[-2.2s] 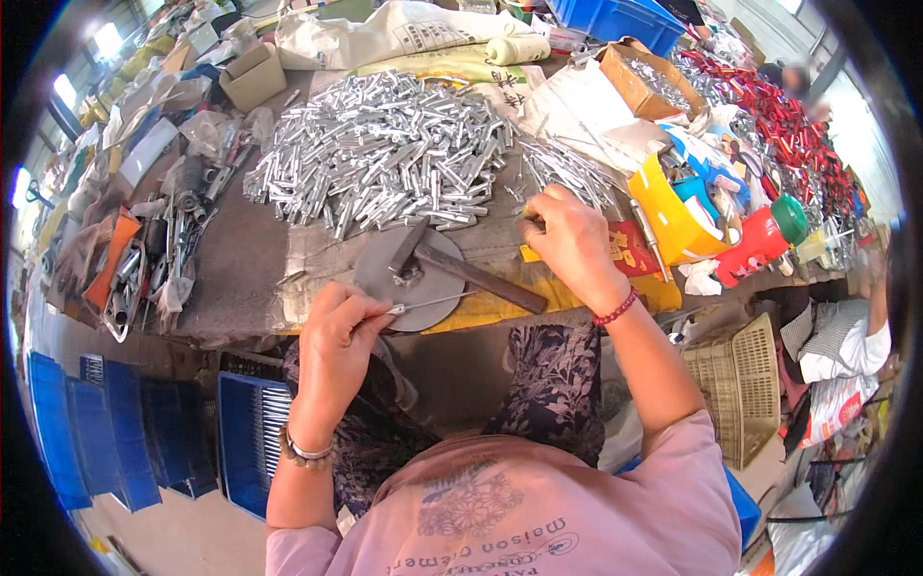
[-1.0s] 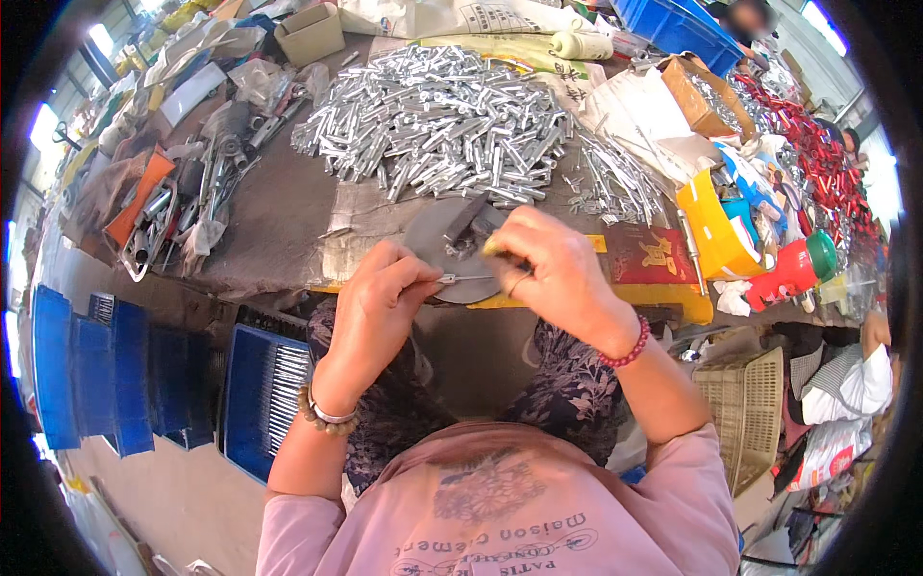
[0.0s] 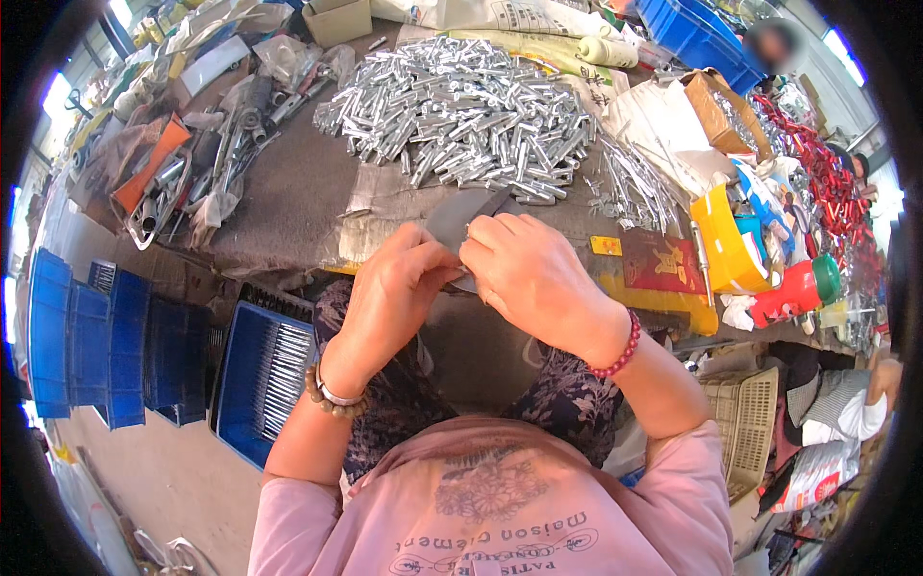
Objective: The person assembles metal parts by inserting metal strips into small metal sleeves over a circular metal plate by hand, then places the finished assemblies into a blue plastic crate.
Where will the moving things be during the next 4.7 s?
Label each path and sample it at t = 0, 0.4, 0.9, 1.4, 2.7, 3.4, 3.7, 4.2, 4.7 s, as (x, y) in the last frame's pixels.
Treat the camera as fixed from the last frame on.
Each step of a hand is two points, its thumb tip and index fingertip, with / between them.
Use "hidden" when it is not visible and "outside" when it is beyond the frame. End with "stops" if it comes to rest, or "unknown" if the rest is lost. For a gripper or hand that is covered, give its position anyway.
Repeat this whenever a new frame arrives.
hammer with dark handle: (499, 206) (510, 225) (506, 268) (518, 221) (532, 232) stops
metal sleeve with strip inserted: (461, 269) (476, 266) (469, 265) (470, 273) (245, 375) hidden hidden hidden hidden
left hand: (447, 275)/(449, 266) (451, 274)/(451, 262) (450, 277)/(449, 262) (440, 276)/(445, 261) (253, 384)/(239, 374) (270, 416)/(269, 419) (230, 349)/(234, 353) (382, 172)/(377, 153) (352, 179)/(352, 157)
right hand: (483, 271)/(483, 267) (541, 258)/(527, 226) (548, 299)/(515, 263) (540, 263)/(527, 233) (532, 282)/(530, 257) (540, 279)/(534, 258) (542, 284)/(539, 264) (524, 307)/(515, 288) (586, 268)/(582, 240)

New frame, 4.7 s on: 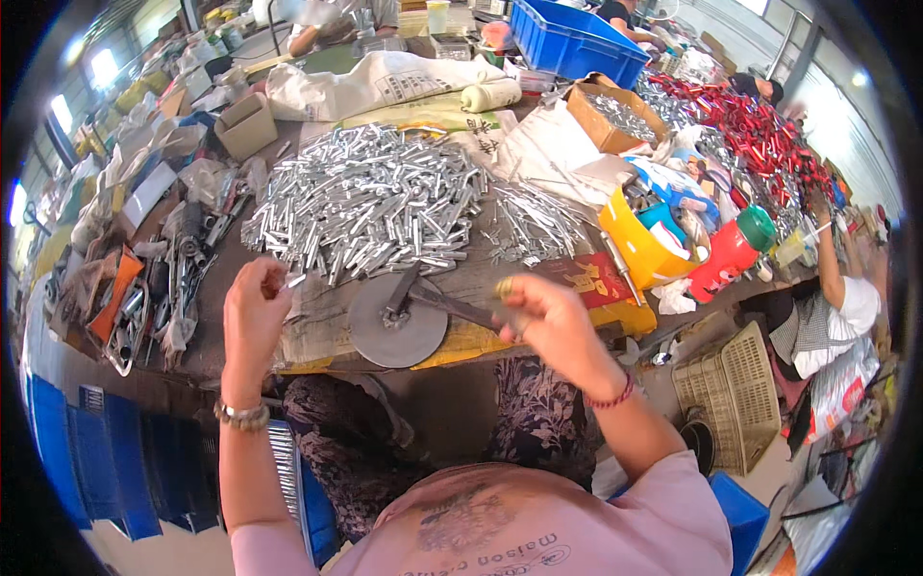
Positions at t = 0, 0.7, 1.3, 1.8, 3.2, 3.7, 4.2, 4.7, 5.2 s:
small silver metal sleeve: (294, 281) (344, 322) (400, 339) (389, 344) (390, 346) stops
left hand: (285, 289)/(280, 270) (349, 333)/(346, 315) (388, 347)/(381, 338) stops
right hand: (502, 316)/(493, 291) (529, 238)/(528, 229) (456, 346)/(443, 334) (443, 344)/(441, 341) (508, 262)/(513, 257) (512, 259)/(515, 252) (432, 331)/(427, 318) (412, 338)/(414, 331) (423, 340)/(415, 330)

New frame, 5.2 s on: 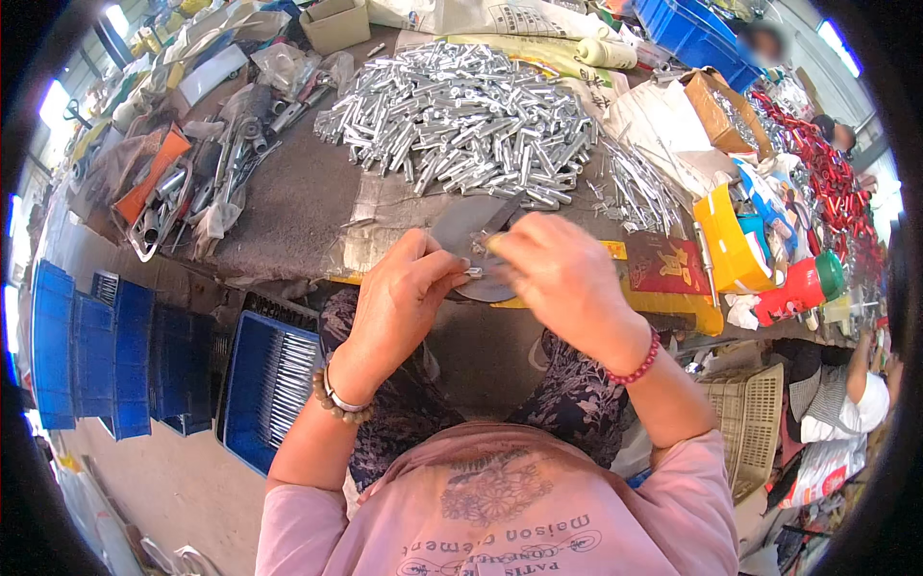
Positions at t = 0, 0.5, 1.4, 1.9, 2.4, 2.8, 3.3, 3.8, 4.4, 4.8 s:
hammer with dark handle: (505, 217) (527, 254) (519, 232) (529, 244) stops
small silver metal sleeve: (473, 272) (471, 273) (469, 278) (464, 278) (464, 282) (367, 300) (270, 427) hidden hidden hidden
thin metal strip: (493, 274) (507, 273) (503, 278) (491, 309) (480, 325) (394, 358) hidden hidden hidden hidden
left hand: (457, 280)/(456, 265) (454, 280)/(454, 267) (457, 283)/(455, 272) (457, 287)/(459, 257) (453, 300)/(438, 258) (373, 327)/(346, 289) (264, 423)/(255, 419) (280, 410)/(277, 412) (241, 378)/(239, 380) (406, 192)/(408, 160)
right hand: (508, 277)/(503, 263) (564, 290)/(542, 251) (545, 276)/(534, 240) (507, 335)/(517, 319) (486, 358)/(486, 340) (475, 374)/(468, 328) (477, 357)/(473, 328) (493, 358)/(483, 336) (474, 374)/(460, 354) (485, 369)/(478, 339)

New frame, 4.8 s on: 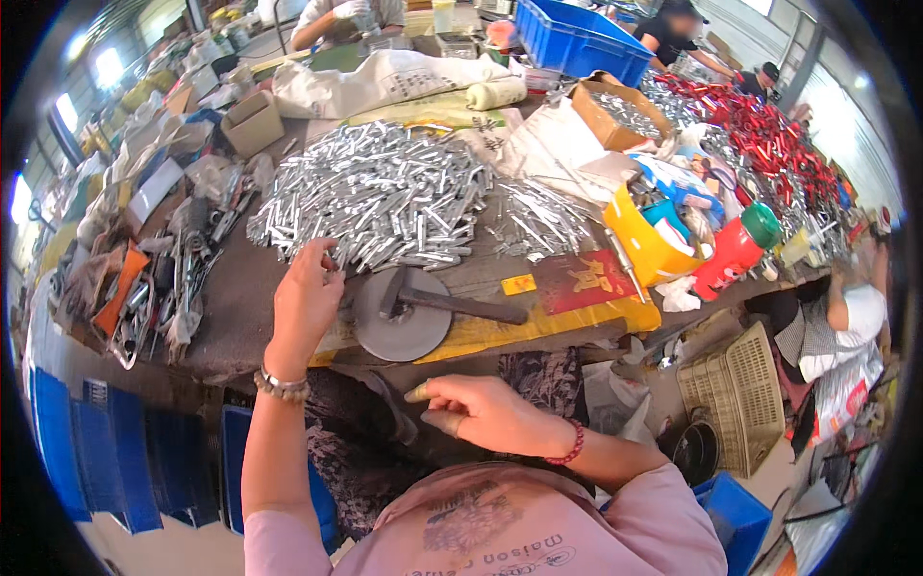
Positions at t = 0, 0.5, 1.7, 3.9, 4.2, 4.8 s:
small silver metal sleeve: (330, 262) (351, 308) (388, 338) (396, 347) (395, 342) (383, 350)
left hand: (335, 278)/(331, 250) (355, 310)/(355, 291) (385, 347)/(379, 335) (383, 355)/(380, 344) (386, 352)/(383, 342) (380, 359)/(375, 351)
right hand: (429, 419)/(417, 395) (517, 235)/(519, 227) (444, 337)/(435, 334) (443, 317)/(443, 310) (416, 338)/(415, 333) (405, 353)/(404, 350)

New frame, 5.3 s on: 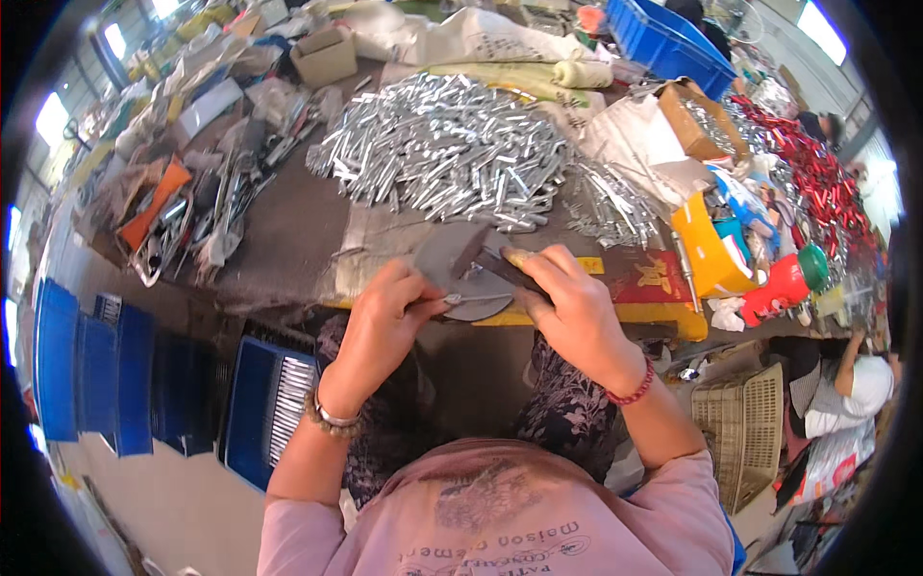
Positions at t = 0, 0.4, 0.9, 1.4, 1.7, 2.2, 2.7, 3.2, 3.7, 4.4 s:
hammer with dark handle: (505, 269) (491, 301) (512, 267) stops
small silver metal sleeve: (451, 300) (446, 304) (448, 306) (439, 309) (356, 325) (270, 459) hidden hidden hidden hidden
thin metal strip: (486, 298) (474, 304) (478, 314) (459, 350) (385, 372) hidden hidden hidden hidden hidden
small silver metal sleeve: hidden hidden hidden hidden hidden hidden hidden hidden (381, 202) (344, 264)
left hand: (436, 307)/(431, 296) (437, 309)/(433, 299) (435, 315)/(436, 299) (438, 330)/(419, 293) (360, 348)/(342, 320) (259, 459)/(256, 457) (259, 452)/(258, 451) (224, 350)/(226, 354) (392, 214)/(378, 195) (360, 261)/(366, 246)
right hand: (529, 293)/(516, 256) (528, 329)/(497, 302) (505, 331)/(498, 311) (468, 381)/(470, 363) (477, 381)/(471, 350) (471, 377)/(466, 358) (478, 378)/(473, 366) (468, 392)/(453, 380) (468, 400)/(462, 381) (617, 198)/(624, 193)

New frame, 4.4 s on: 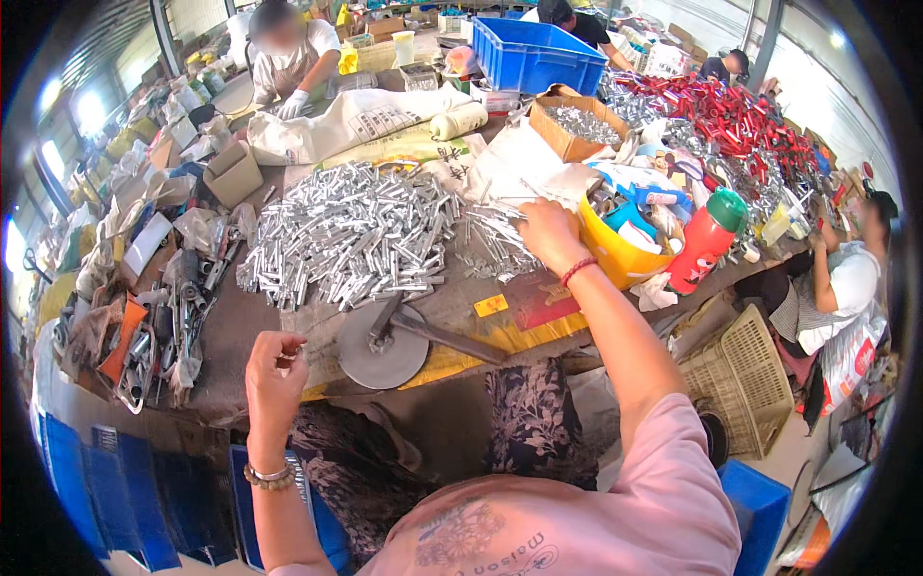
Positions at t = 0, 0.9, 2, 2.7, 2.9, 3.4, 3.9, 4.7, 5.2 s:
small silver metal sleeve: (286, 361) (366, 365) (371, 367) (377, 371) stops
thin metal strip: hidden (519, 236) (398, 361) (396, 364) (389, 369) (403, 364) (408, 364) hidden hidden
left hand: (298, 356)/(299, 342) (371, 377)/(367, 363) (366, 375)/(361, 362) (369, 380)/(364, 370) stops
right hand: (518, 225)/(524, 217) (532, 241)/(528, 237) (433, 359)/(425, 356) (424, 362)/(424, 364) (416, 365)/(415, 366) (486, 275)/(490, 269) (486, 280)/(491, 273) (393, 363)/(390, 355) (391, 372)/(393, 367)

